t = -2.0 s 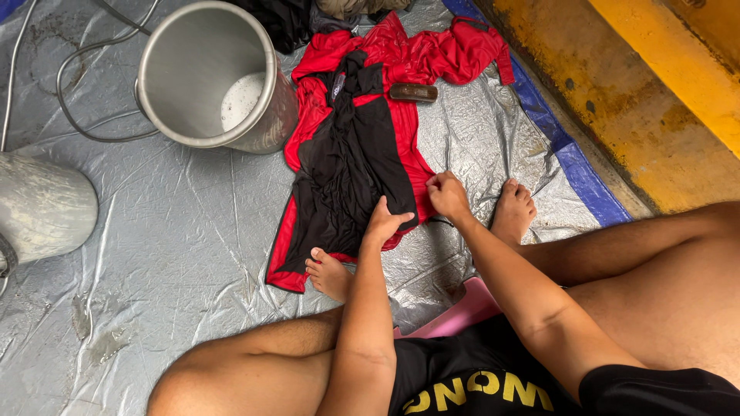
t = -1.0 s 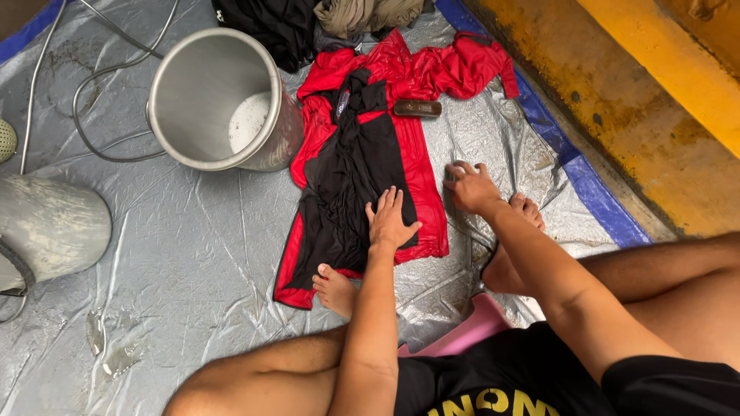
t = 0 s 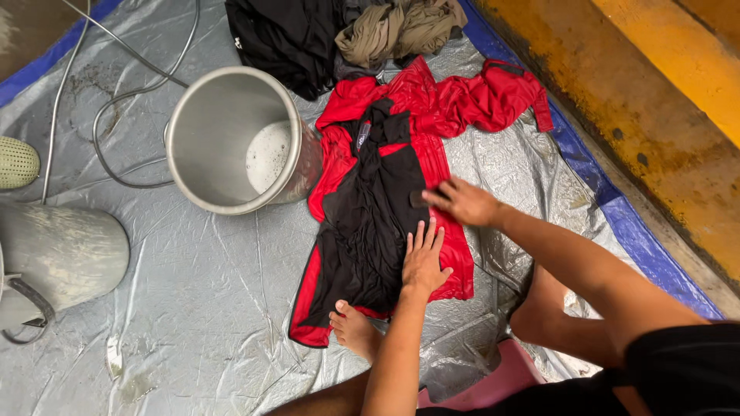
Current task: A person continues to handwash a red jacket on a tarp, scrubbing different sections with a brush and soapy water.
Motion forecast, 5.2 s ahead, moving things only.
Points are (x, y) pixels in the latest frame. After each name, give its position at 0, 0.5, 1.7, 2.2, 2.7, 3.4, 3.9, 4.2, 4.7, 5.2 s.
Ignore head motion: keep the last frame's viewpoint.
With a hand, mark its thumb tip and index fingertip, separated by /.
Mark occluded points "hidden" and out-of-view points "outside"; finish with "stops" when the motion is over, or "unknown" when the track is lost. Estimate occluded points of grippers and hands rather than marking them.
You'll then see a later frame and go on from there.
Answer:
red jacket with black lining: (387, 196) (387, 196) (387, 196) (387, 196) (387, 196) (385, 197) (382, 162) (382, 160) (384, 166) (386, 167)
brown scrub brush: (430, 198) (441, 230) (442, 223) (444, 225) (454, 235) (429, 204) (424, 153) (428, 154) (439, 251) (428, 236)
left hand: (454, 277)/(444, 234) (452, 282)/(433, 243) (443, 295)/(435, 239) (443, 297)/(434, 241) (437, 298)/(436, 240) (427, 264)/(395, 227) (414, 203)/(396, 173) (417, 204)/(393, 169) (410, 216)/(435, 198) (409, 212)/(434, 201)
right hand: (438, 212)/(417, 196) (445, 246)/(421, 235) (448, 242)/(427, 224) (445, 245)/(427, 228) (462, 254)/(441, 239) (427, 222)/(432, 200) (421, 168)/(424, 146) (427, 172)/(427, 148) (447, 260)/(429, 248) (428, 254)/(415, 234)

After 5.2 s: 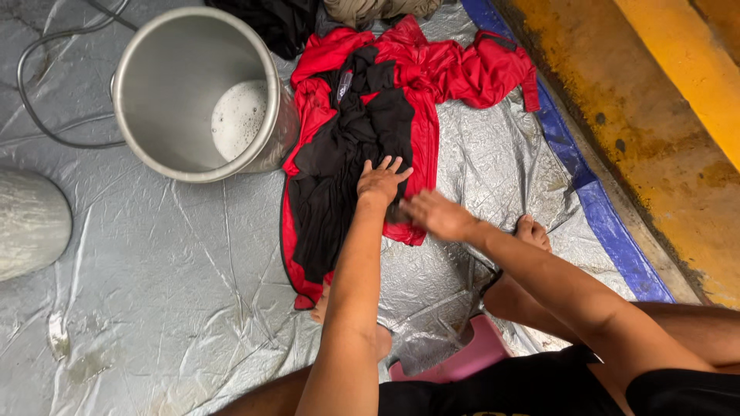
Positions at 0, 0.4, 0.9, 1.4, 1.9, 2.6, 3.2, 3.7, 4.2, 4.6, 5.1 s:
red jacket with black lining: (367, 136) (367, 137) (363, 141) (364, 140) (372, 144) (371, 141) (372, 141) (373, 144) (374, 141) (377, 145) (382, 143)
brown scrub brush: (407, 211) (407, 212) (427, 213) (461, 172) (485, 154) (434, 173) (458, 178) (506, 155) (459, 190) (460, 201) (486, 180)
left hand: (389, 185)/(414, 175) (392, 187)/(416, 171) (393, 189)/(409, 168) (393, 235)/(383, 195) (380, 223)/(379, 205) (415, 243)/(415, 206) (419, 246)/(416, 204) (421, 235)/(425, 202) (398, 232)/(399, 223) (407, 234)/(399, 221) (398, 234)/(399, 226)
right hand: (406, 229)/(394, 208) (403, 222)/(399, 209) (417, 228)/(422, 207) (450, 192)/(466, 176) (468, 168)/(491, 149) (433, 190)/(429, 163) (456, 189)/(437, 176) (494, 164)/(477, 147) (451, 208)/(426, 198) (450, 220)/(432, 204) (481, 187)/(471, 180)

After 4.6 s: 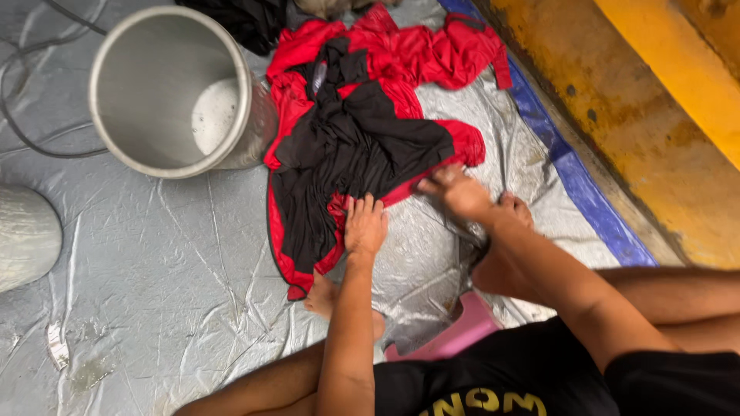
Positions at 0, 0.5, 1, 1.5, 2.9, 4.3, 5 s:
brown scrub brush: (438, 180) (463, 158) (468, 165) (427, 180) (457, 141) (468, 109) (427, 143)
left hand: (390, 217)/(381, 205) (381, 218)/(382, 210) (378, 219)/(382, 209) (382, 221)/(383, 202) (417, 233)/(399, 206) (361, 213)/(352, 202) (392, 221)/(386, 215)
right hand: (430, 199)/(411, 185) (458, 165)/(449, 160) (453, 168)/(450, 164) (417, 192)/(403, 182) (453, 162)/(449, 137) (462, 128)/(448, 109) (428, 162)/(416, 137)

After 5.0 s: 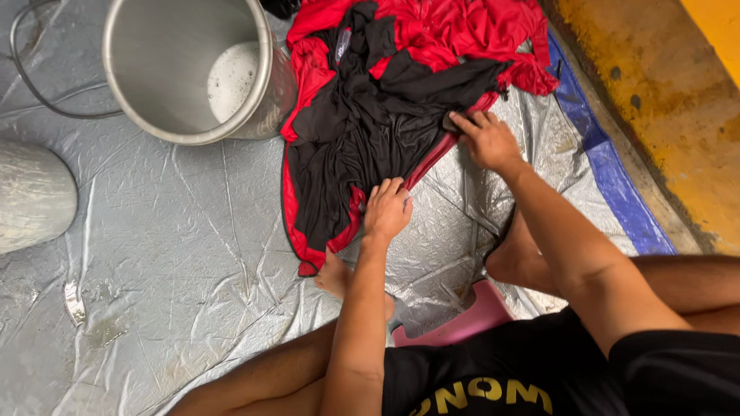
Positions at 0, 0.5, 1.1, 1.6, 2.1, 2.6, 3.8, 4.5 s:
brown scrub brush: (458, 122) (475, 111) (440, 150) (448, 149) (478, 123) (443, 160) (495, 110) (484, 112)
left hand: (416, 203)/(409, 197) (417, 220)/(405, 181) (421, 223)/(411, 189) (435, 238)/(411, 187) (428, 227)/(421, 186) stops
right hand: (457, 143)/(447, 116) (445, 142)/(425, 128) (437, 117)/(439, 109) (439, 172)/(414, 164) (453, 141)/(472, 108) (423, 195)/(421, 163) (462, 135)/(482, 110) (453, 141)/(466, 111)

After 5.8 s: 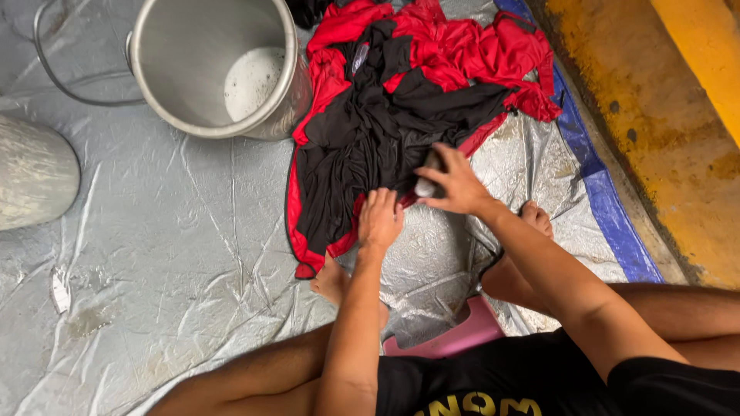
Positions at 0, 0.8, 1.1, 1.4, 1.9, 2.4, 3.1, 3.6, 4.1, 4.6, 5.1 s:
brown scrub brush: (430, 174) (451, 121) (453, 132) (433, 168) (485, 127) (472, 128) (462, 152) (465, 144) (434, 166) (428, 168) (425, 178)
left hand: (404, 209)/(399, 193) (377, 216)/(381, 203) (405, 231)/(403, 202) (402, 236)/(403, 206) (402, 235)/(406, 202) (408, 237)/(407, 204) stops
right hand: (414, 209)/(412, 174) (436, 160)/(431, 122) (423, 162)/(428, 118) (415, 196)/(398, 170) (458, 149)/(465, 116) (445, 154)/(450, 118) (436, 184)/(429, 156) (442, 177)/(439, 150) (413, 208)/(404, 181) (407, 209)/(403, 187) (406, 222)/(400, 199)

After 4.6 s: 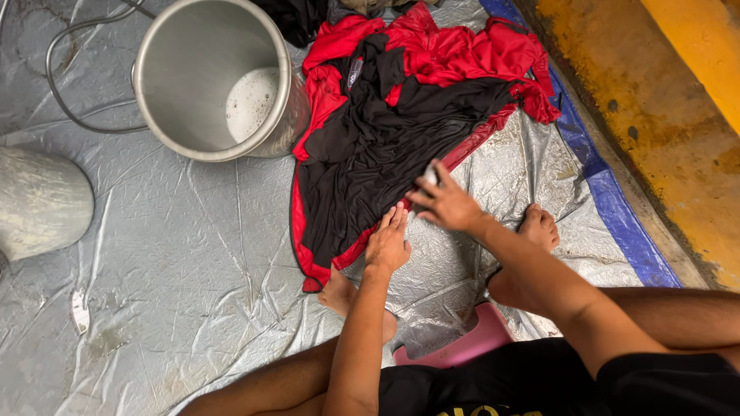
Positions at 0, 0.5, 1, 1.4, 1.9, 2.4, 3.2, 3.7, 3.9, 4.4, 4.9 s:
brown scrub brush: (428, 180) (425, 191) (435, 179) (490, 137) (471, 140) (509, 130) (465, 161) (464, 160) (420, 192) (421, 195) (429, 192)
left hand: (410, 250)/(408, 216) (411, 251)/(407, 218) (411, 259)/(407, 223) (408, 255)/(407, 219) (410, 253)/(408, 217) (406, 249)/(407, 218) (397, 247)/(391, 234) stops
right hand: (409, 222)/(404, 200) (408, 235)/(401, 212) (414, 220)/(407, 190) (463, 164)/(472, 131) (441, 168)/(449, 144) (479, 151)/(494, 127) (443, 174)/(462, 166) (441, 174)/(453, 153) (402, 238)/(405, 217) (399, 236)/(398, 213) (407, 235)/(404, 210)

